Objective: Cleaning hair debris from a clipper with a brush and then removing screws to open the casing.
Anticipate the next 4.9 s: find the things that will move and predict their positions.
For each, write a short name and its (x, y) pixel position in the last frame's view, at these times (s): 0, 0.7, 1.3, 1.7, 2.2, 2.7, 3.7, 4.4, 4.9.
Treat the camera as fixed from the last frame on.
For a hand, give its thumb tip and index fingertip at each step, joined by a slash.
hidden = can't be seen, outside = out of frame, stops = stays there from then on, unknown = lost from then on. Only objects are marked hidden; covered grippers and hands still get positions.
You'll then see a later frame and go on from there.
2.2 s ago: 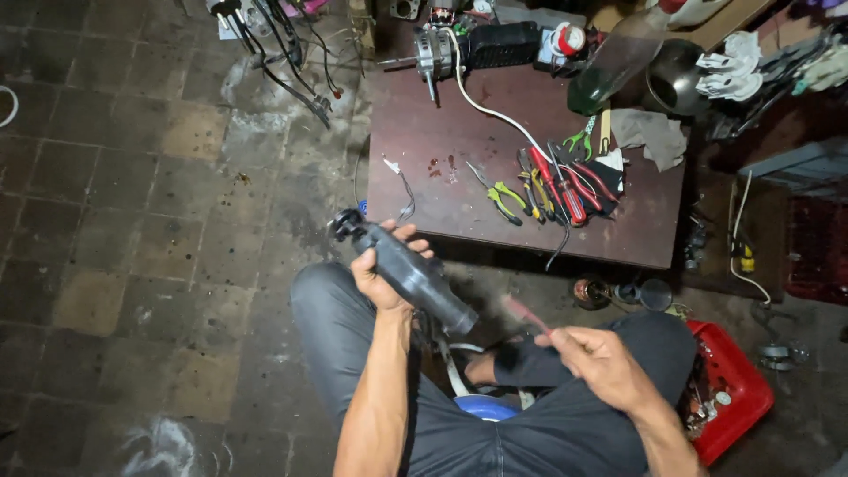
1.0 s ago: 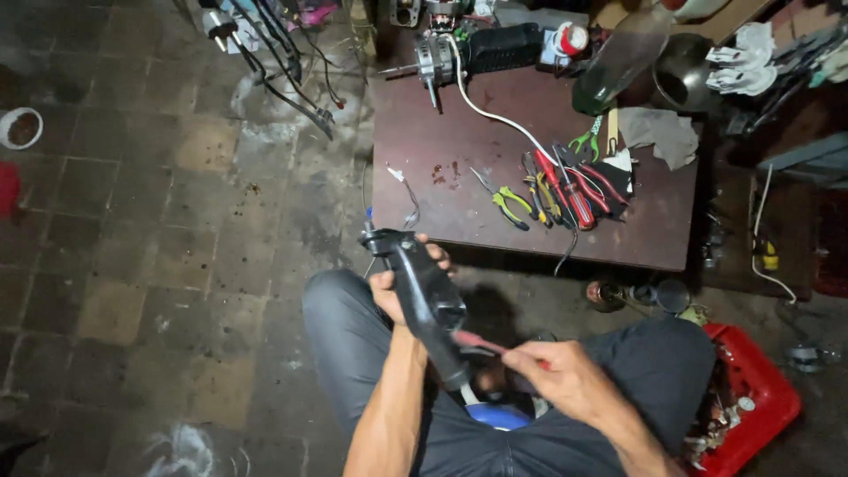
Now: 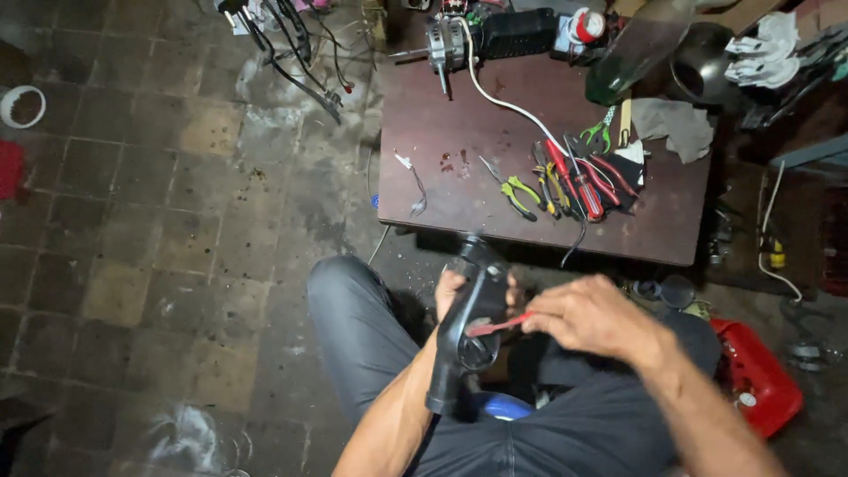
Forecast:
black clipper housing: (470, 318) (452, 295) (466, 306) (462, 316) (436, 279) (437, 259) (466, 254) (461, 251) (454, 243)
red toothbrush: (521, 321) (530, 303) (528, 312) (563, 254) (644, 201) (663, 207) (641, 181) stops
left hand: (460, 281)/(514, 279) (419, 261)/(462, 234) (439, 268)/(485, 247) (432, 288)/(488, 254) (397, 234)/(442, 208) (406, 210)/(459, 206) (441, 213)/(473, 209) (419, 211)/(476, 207) (411, 210)/(456, 200)
right hand: (527, 319)/(539, 327) (539, 316)/(549, 319) (528, 320)/(530, 317) (561, 261)/(565, 264) (639, 220)/(649, 213) (651, 219)/(662, 217) (589, 205)/(601, 190) (547, 217)/(549, 201) (481, 296)/(469, 263)

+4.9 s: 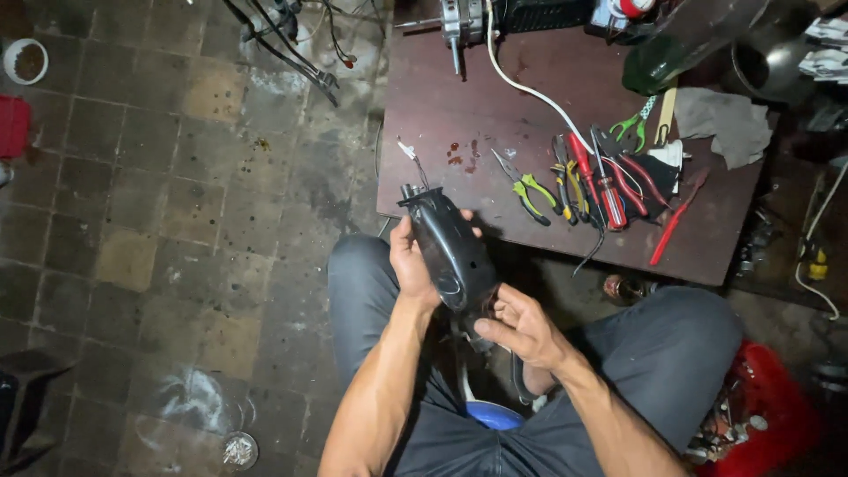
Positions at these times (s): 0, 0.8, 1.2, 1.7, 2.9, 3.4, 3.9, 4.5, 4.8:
black clipper housing: (450, 260) (456, 246) (461, 249) (460, 254) (480, 259) (481, 256) (484, 254) (481, 248) (480, 248)
left hand: (406, 219)/(458, 210) (400, 213)/(469, 203) (408, 212)/(470, 197) (404, 218)/(469, 204) (436, 224)/(486, 230) (437, 215)/(478, 240) (442, 228)/(479, 240) (449, 238)/(486, 231) (451, 235)/(490, 225)
right hand: (475, 323)/(466, 284) (472, 308)/(517, 258) (475, 309)/(519, 266) (473, 310)/(512, 270) (462, 310)/(516, 254) (467, 307)/(515, 254) (473, 306)/(518, 249) (487, 304)/(512, 243) (482, 302)/(512, 245)

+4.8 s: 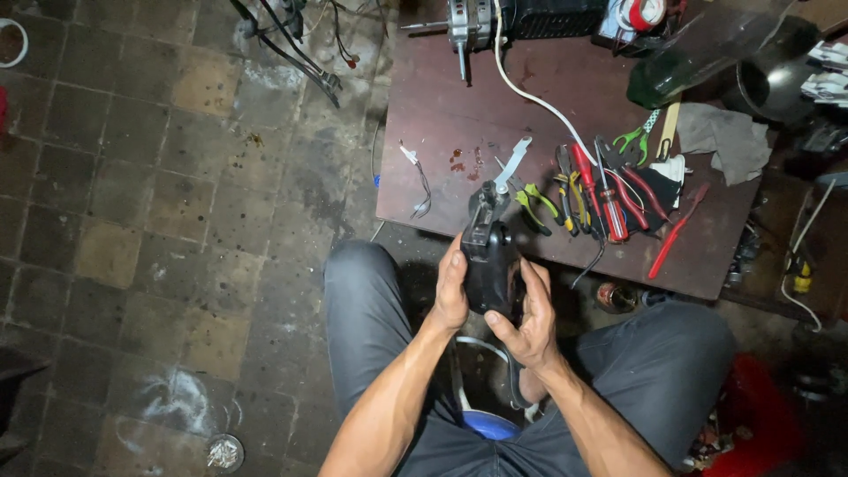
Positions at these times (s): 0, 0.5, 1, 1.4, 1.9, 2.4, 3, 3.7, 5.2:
black clipper housing: (486, 261) (472, 261) (456, 262) (455, 263) (441, 248) (451, 260) (471, 274) (469, 268) (509, 350)
red-handled screwdriver: (608, 199) (608, 199) (608, 199) (608, 199) (617, 204) (627, 202) (539, 304) (545, 311) (636, 387)
left hand: (458, 249)/(497, 238) (413, 227)/(480, 222) (396, 223)/(459, 213) (393, 227)/(460, 215) (386, 225)/(434, 206) (390, 229)/(457, 209) (422, 232)/(488, 230) (439, 236)/(483, 243) (494, 276)/(551, 325)
right hand: (486, 316)/(518, 258) (483, 325)/(542, 258) (484, 329)/(524, 272) (482, 326)/(518, 275) (602, 231)/(611, 220) (630, 214)/(632, 199) (542, 334)/(525, 299) (526, 298)/(512, 301) (659, 434)/(620, 373)

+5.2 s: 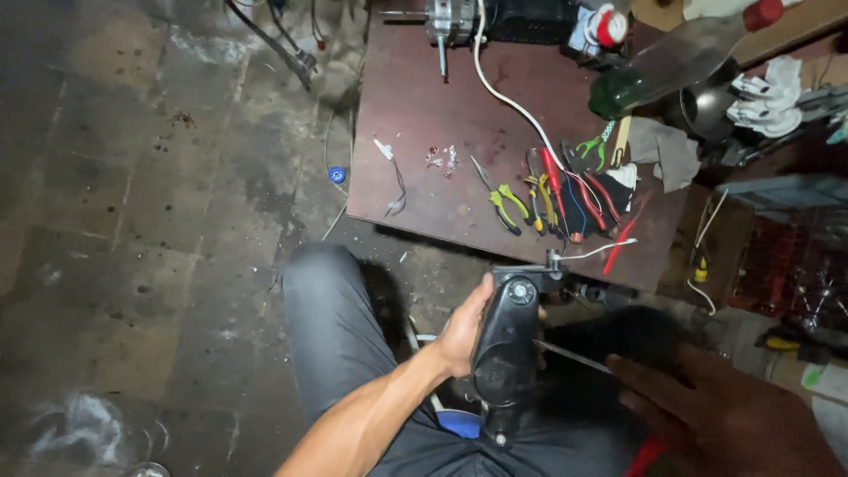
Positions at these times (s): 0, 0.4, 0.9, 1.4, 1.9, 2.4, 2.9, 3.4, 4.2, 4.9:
black clipper housing: (506, 347) (509, 342) (509, 327) (500, 308) (488, 300) (485, 282) (478, 276) (483, 279) (474, 273) (467, 270)
red-handled screwdriver: (623, 375) (593, 358) (563, 346) (575, 350) (550, 322) (549, 284) (551, 275) (566, 272) (556, 257) (546, 244)
left hand: (488, 274)/(547, 321) (487, 275)/(536, 323) (484, 274)/(521, 294) (476, 267)/(504, 284) (467, 256)/(499, 261) (457, 236)/(489, 251) (455, 236)/(480, 237) (460, 233)/(473, 232) (444, 226)/(473, 247) (433, 225)/(459, 245)
right hand: (644, 416)/(613, 363) (635, 411)/(585, 348) (566, 381)/(559, 332) (557, 357)/(549, 328) (544, 340)/(541, 308) (541, 297)/(543, 271) (537, 286)/(542, 281) (518, 279)/(527, 272) (496, 265)/(504, 258) (486, 252)/(494, 251)

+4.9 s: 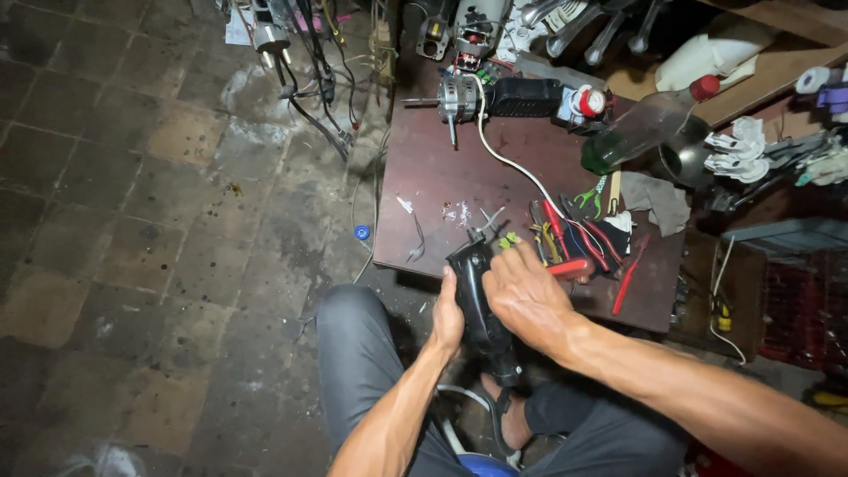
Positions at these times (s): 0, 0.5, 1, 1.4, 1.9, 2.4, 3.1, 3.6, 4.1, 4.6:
black clipper housing: (478, 305) (478, 305) (473, 303) (468, 297) (460, 283) (452, 273) (449, 284) (459, 286) (466, 284) (475, 291)
red-handled screwdriver: (543, 273) (541, 273) (538, 272) (535, 270) (530, 255) (538, 285) (539, 326) (529, 324) (542, 336) (545, 318)
left hand: (447, 264)/(471, 284) (451, 264)/(478, 283) (443, 263)/(468, 275) (435, 262)/(459, 271) (442, 252)/(461, 266) (415, 256)/(447, 246) (410, 263)/(447, 245) (429, 270)/(454, 267) (440, 258)/(461, 267) (450, 253)/(467, 275)
right hand: (494, 285)/(501, 285) (490, 288)/(497, 287) (486, 283)/(491, 282) (484, 282)/(488, 283) (478, 268)/(478, 269) (511, 254)/(508, 244) (552, 351)/(525, 318) (550, 344)/(515, 309) (522, 325)/(520, 344) (539, 329)/(538, 310)

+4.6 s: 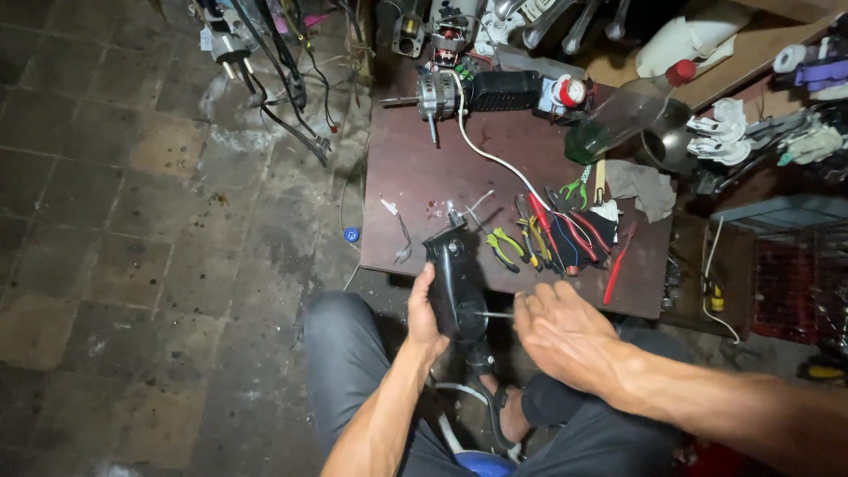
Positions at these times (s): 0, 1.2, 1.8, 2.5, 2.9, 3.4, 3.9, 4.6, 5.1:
black clipper housing: (461, 293) (445, 292) (437, 293) (443, 293) (427, 288) (430, 290) (433, 285) stops
red-handled screwdriver: (533, 315) (519, 293) (511, 299) (513, 306) (514, 330) (500, 334) (504, 364) (507, 324) (520, 303)
left hand: (434, 256)/(452, 277) (417, 258)/(442, 272) (403, 256)/(427, 272) (406, 272)/(435, 270) (391, 273)/(431, 257) (393, 272)/(435, 262) (402, 276)/(439, 271) (411, 267)/(444, 269) (411, 258)/(444, 264)
right hand: (528, 327)/(526, 308) (477, 312)/(484, 304) (473, 310)/(478, 308) (507, 320)/(499, 311) (517, 347)/(497, 320) (498, 354)/(485, 328) (474, 363)/(473, 352) (502, 333)/(497, 315) (487, 317)/(493, 316)

